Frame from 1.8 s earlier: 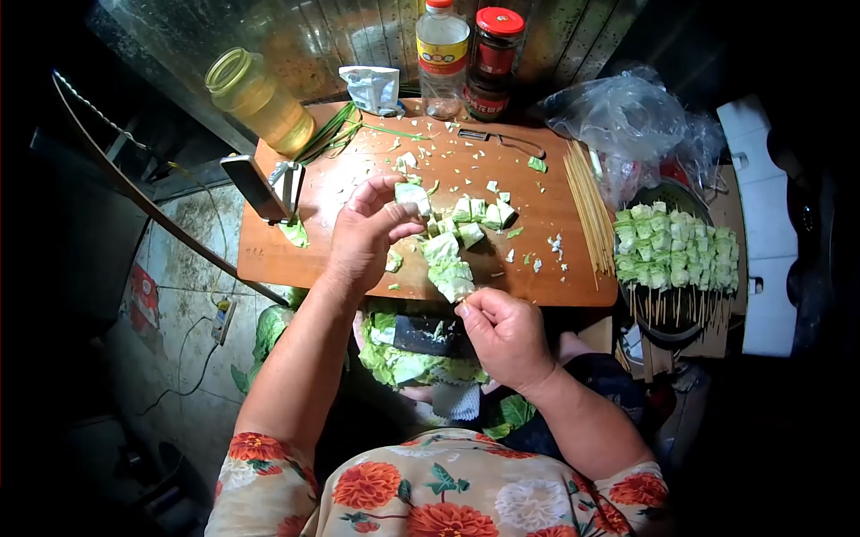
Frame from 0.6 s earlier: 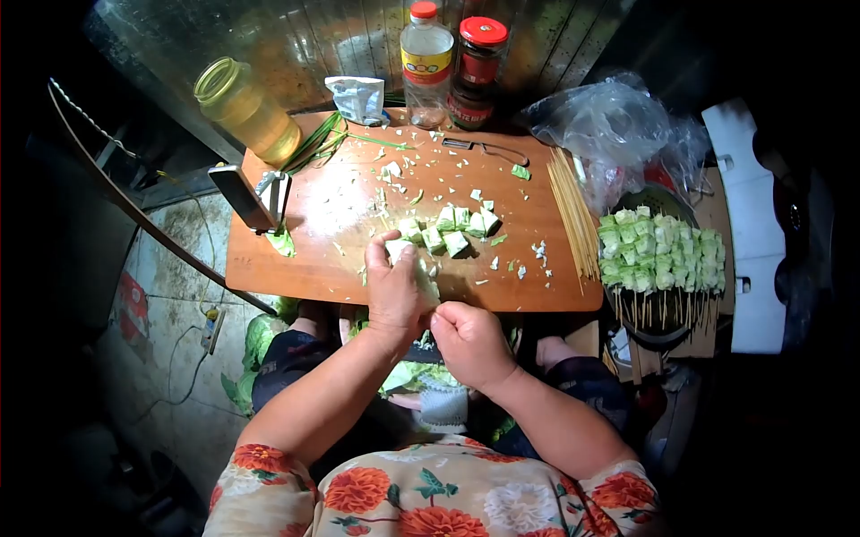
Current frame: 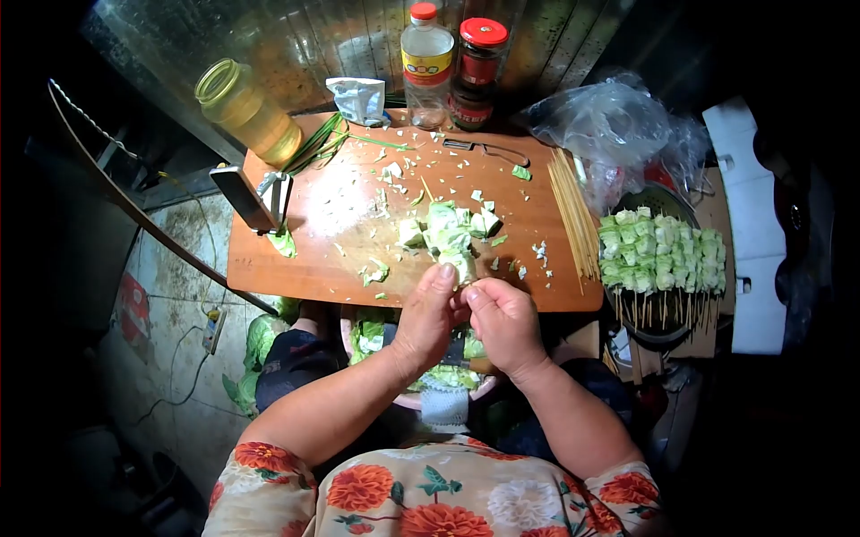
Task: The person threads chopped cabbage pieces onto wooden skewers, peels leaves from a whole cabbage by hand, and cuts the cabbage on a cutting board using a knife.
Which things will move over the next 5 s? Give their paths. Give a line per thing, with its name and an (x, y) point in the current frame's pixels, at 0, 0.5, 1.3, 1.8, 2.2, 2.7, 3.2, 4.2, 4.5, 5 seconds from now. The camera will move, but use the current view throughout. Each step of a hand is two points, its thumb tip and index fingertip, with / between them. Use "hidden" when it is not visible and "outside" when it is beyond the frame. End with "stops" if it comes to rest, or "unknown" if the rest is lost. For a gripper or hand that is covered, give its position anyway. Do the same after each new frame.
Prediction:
wooden skewer: (451, 244) (472, 229) (462, 234) (417, 263) (421, 261) (436, 259) (428, 246) (525, 207) (541, 205) (545, 210)
chopped cabbage piece: (445, 220) (467, 203) (456, 207) (407, 244) (410, 240) (428, 237) (421, 226) (522, 188) (539, 186) (542, 192)
chopped cabbage piece: (410, 234) (410, 234) (415, 240) (375, 195) (378, 191) (416, 204) (405, 199) (529, 159) (553, 155) (561, 162)
left hand: (444, 268)/(463, 273) (469, 291)/(479, 292) (408, 245)/(399, 237) (371, 202)/(364, 185) (373, 203)/(363, 180) (401, 213)/(402, 198) (383, 202)/(386, 185) (449, 222)/(445, 222) (463, 218)/(466, 206) (474, 216)/(475, 207)
right hand: (468, 292)/(459, 303) (483, 281)/(471, 292) (484, 287)/(474, 297) (452, 316)/(446, 320) (451, 310)/(446, 318) (460, 311)/(455, 318) (455, 302)/(451, 310) (537, 275)/(527, 283) (553, 274)/(541, 282) (556, 280)/(549, 286)

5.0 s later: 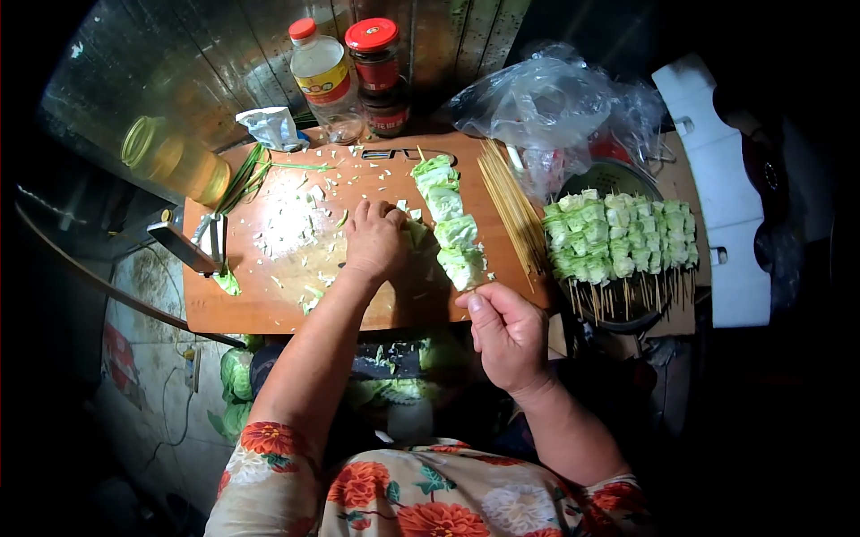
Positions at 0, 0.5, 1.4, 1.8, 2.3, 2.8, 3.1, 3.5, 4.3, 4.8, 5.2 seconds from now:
wooden skewer: (450, 223) (414, 248) (334, 272) (339, 277) (315, 279) (318, 292) (328, 294) (331, 277) (673, 240) (676, 241) hidden
chopped cabbage piece: (445, 203) (406, 227) (329, 256) (331, 262) (307, 270) (311, 285) (316, 278) (324, 269) hidden hidden hidden
chopped cabbage piece: (435, 176) (390, 202) (312, 234) (313, 239) (290, 246) (299, 260) (303, 254) (307, 245) hidden hidden hidden
chopped cabbage piece: (400, 219) (362, 196) (294, 214) (302, 221) (279, 227) (292, 244) (294, 237) (298, 228) hidden hidden hidden
left hand: (399, 228)/(400, 219) (363, 200)/(354, 193) (275, 216)/(277, 208) (286, 221)/(286, 217) (256, 213)/(295, 206) (279, 226)/(302, 232) (292, 230)/(313, 235) (267, 221)/(306, 201) (349, 253)/(358, 241) (348, 247)/(350, 235) (341, 256)/(336, 245)
right hand: (471, 300)/(466, 305) (450, 318)/(441, 327) (383, 345)/(383, 350) (384, 346)/(385, 353) (361, 353)/(365, 357) (355, 354)/(358, 358) (357, 351)/(360, 356) (375, 342)/(383, 350) (673, 272)/(672, 272) (667, 280)/(669, 289) (566, 291)/(571, 267)

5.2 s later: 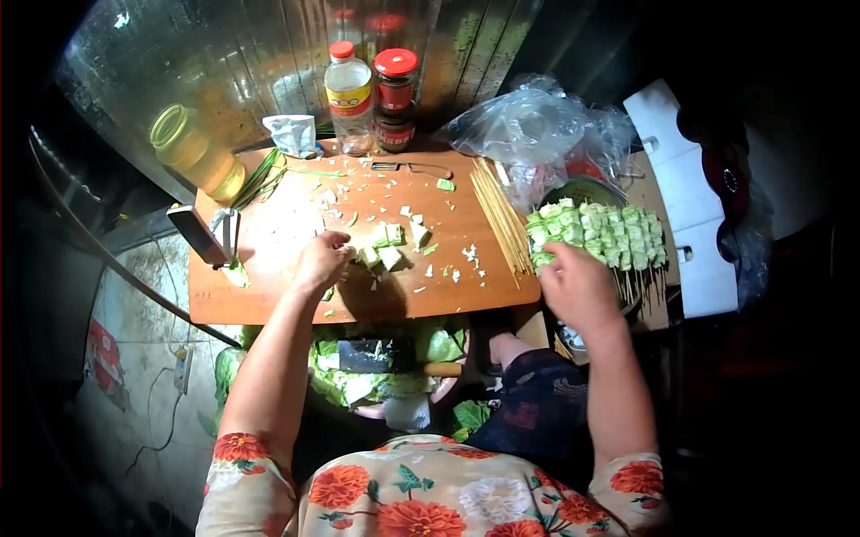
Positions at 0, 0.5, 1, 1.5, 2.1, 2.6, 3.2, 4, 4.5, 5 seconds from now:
wooden skewer: hidden hidden (502, 217) (460, 225) (372, 269) (386, 270) (388, 245) (416, 218) (371, 252) (360, 251)
chopped cabbage piece: (368, 255) (370, 254) (350, 239) (349, 226) (330, 219) (366, 237) (402, 265) (434, 248) (398, 284) (388, 288)
chopped cabbage piece: (391, 258) (391, 258) (391, 258) (391, 258) (391, 258) (391, 258) (392, 258) (394, 259) (331, 199) (323, 199)
left hand: (353, 250)/(347, 241) (370, 261)/(357, 253) (348, 241)/(347, 232) (344, 230)/(345, 219) (329, 230)/(328, 214) (364, 249)/(363, 232) (400, 279)/(396, 261) (397, 263)/(381, 263) (326, 210)/(324, 200) (325, 211)/(317, 190)
right hand: (549, 268)/(552, 251) (507, 267)/(509, 262) (505, 255)/(509, 257) (456, 268)/(463, 268) (405, 308)/(415, 308) (402, 300)/(407, 305) (409, 282)/(410, 289) (441, 264)/(443, 278) (408, 298)/(414, 304) (400, 303)/(403, 310)

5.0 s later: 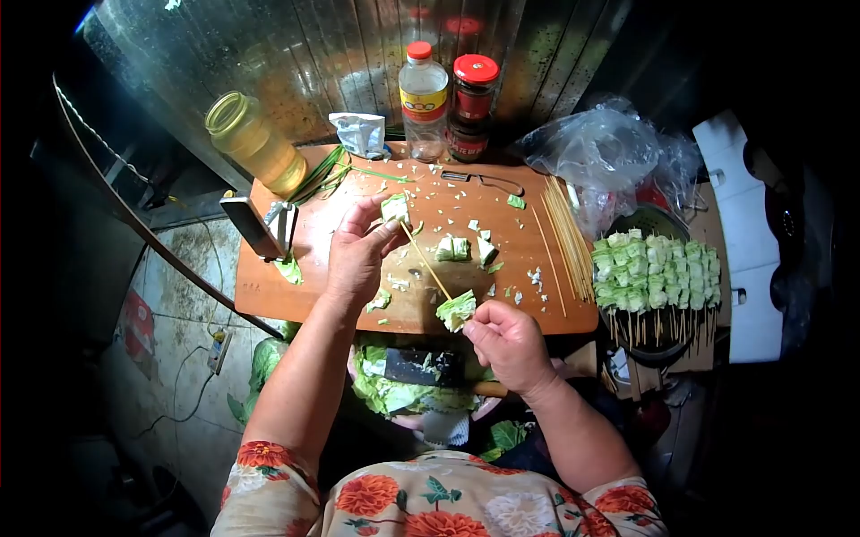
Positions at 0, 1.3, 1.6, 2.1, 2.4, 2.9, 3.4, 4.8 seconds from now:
wooden skewer: (430, 268) (490, 249) (499, 249) (455, 273) (440, 275) (444, 273) (469, 265) (468, 267)
chopped cabbage piece: (457, 311) (502, 283) (512, 284) (475, 306) (462, 309) (464, 307) (483, 297) (486, 303)
chopped cabbage piece: (395, 209) (495, 258) (506, 260) (464, 285) (448, 287) (452, 285) (475, 274) (476, 280)
chopped cabbage piece: (445, 248) (445, 248) (445, 248) (419, 220) (402, 213) (406, 212) (465, 252) (465, 259)
chopped cabbage piece: (461, 248) (461, 248) (461, 248) (461, 248) (461, 248) (461, 248) hidden (432, 209)
left hand: (395, 221)/(388, 198) (441, 238)/(436, 234) (450, 257)/(439, 254) (413, 219)/(414, 212) (395, 220)/(394, 205) (403, 221)/(395, 204) (444, 251)/(452, 242) (422, 214)/(420, 204)
right hand: (466, 328)/(469, 335) (510, 299)/(509, 308) (520, 301)/(518, 313) (484, 321)/(486, 329) (472, 323)/(473, 332) (472, 322)/(475, 329) (488, 311)/(492, 321) (495, 319)/(495, 326)

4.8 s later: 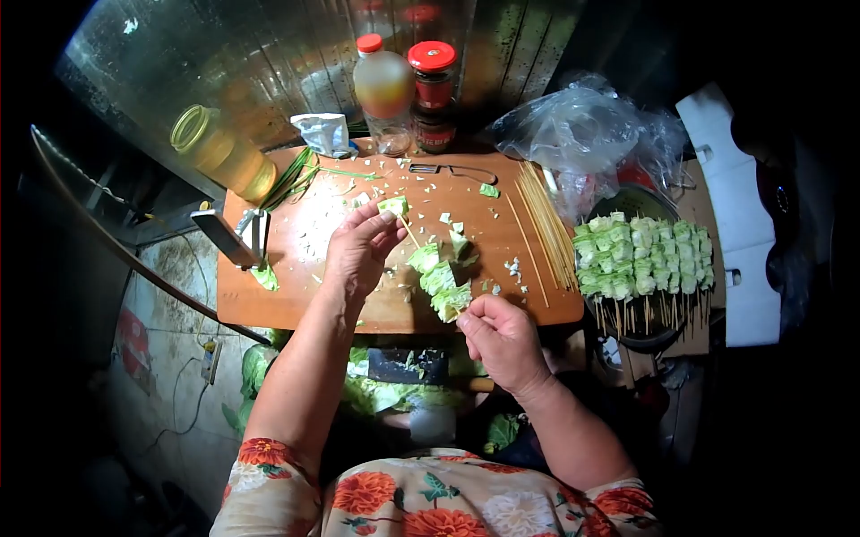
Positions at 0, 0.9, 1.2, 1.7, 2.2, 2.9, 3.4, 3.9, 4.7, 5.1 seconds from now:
wooden skewer: (430, 266) (438, 264) (445, 263) (499, 239) (514, 241) (424, 270) (403, 277) (417, 271) (485, 241) (520, 255)
chopped cabbage piece: (451, 302) (453, 298) (461, 297) (511, 275) (527, 277) (448, 307) (427, 310) (438, 306) (497, 269) (529, 279)
chopped cabbage piece: (438, 279) (443, 276) (450, 275) (504, 251) (520, 253) (433, 285) (411, 287) (425, 284) (490, 250) (523, 262)
chopped cabbage piece: (426, 258) (434, 253) (441, 254) (498, 228) (513, 231) (419, 263) (397, 267) (413, 262) (482, 233) (518, 247)
chopped cabbage piece: (392, 207) (424, 231) (433, 238) (492, 212) (507, 215) (412, 249) (390, 252) (408, 249) (479, 222) (514, 237)
chopped cabbage piece: (458, 242) (458, 242) (458, 242) (458, 242) (458, 242) (391, 211) (371, 217) (401, 235) (475, 212) (511, 230)
left hand: (383, 213)/(382, 202) (409, 235)/(409, 220) (411, 236)/(420, 226) (449, 236)/(444, 224) (453, 241)/(445, 235) (378, 214)/(375, 206) (364, 222)/(356, 210) (379, 233)/(382, 226) (384, 245)/(381, 230) (358, 277)/(329, 254)
right hand: (462, 319)/(463, 326) (461, 317)/(465, 325) (469, 313)/(472, 322) (521, 292)/(517, 304) (535, 293)/(533, 304) (460, 324)/(462, 331) (437, 326)/(441, 333) (449, 323)/(452, 330) (502, 284)/(502, 291) (540, 298)/(544, 296)

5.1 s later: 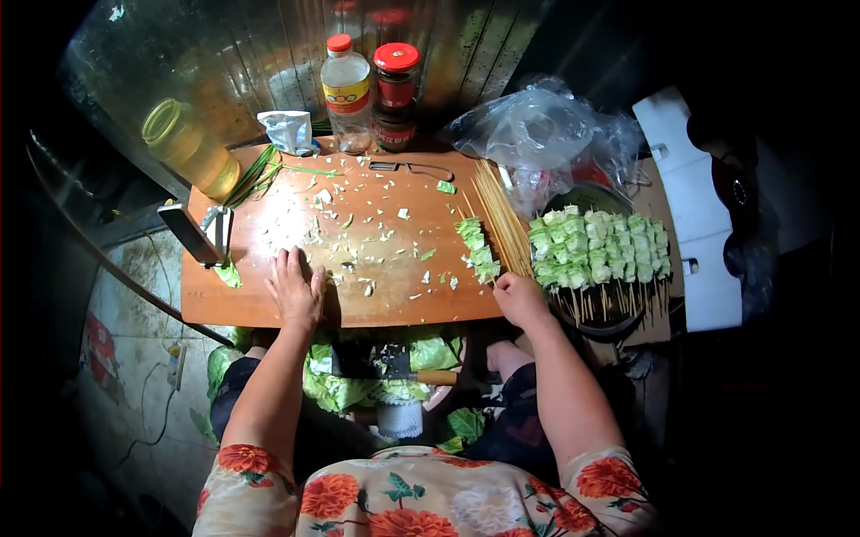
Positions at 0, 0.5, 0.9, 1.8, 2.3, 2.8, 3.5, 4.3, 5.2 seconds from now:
whole pale green cabbage: hidden hidden hidden (273, 443) (273, 443) (273, 443) (276, 440) (292, 453) (263, 475)
whole leafy green cabbage: hidden hidden hidden (284, 494) (291, 493) (291, 493) (266, 495) (266, 495) hidden
left hand: (319, 272)/(291, 250) (422, 338)/(439, 319) (317, 436)/(322, 421) (320, 502)/(307, 490) (307, 504)/(271, 487) (314, 508)/(272, 483) (278, 443)/(248, 428) (294, 468)/(262, 447) (251, 486)/(236, 469)
right hand: (497, 290)/(502, 288) (492, 292)/(496, 285) (405, 363)/(404, 349) (402, 446)/(403, 437) (409, 456)/(411, 446) (410, 460)/(411, 449) (409, 463)/(411, 451) (414, 464)/(415, 452) (426, 395)/(423, 386)

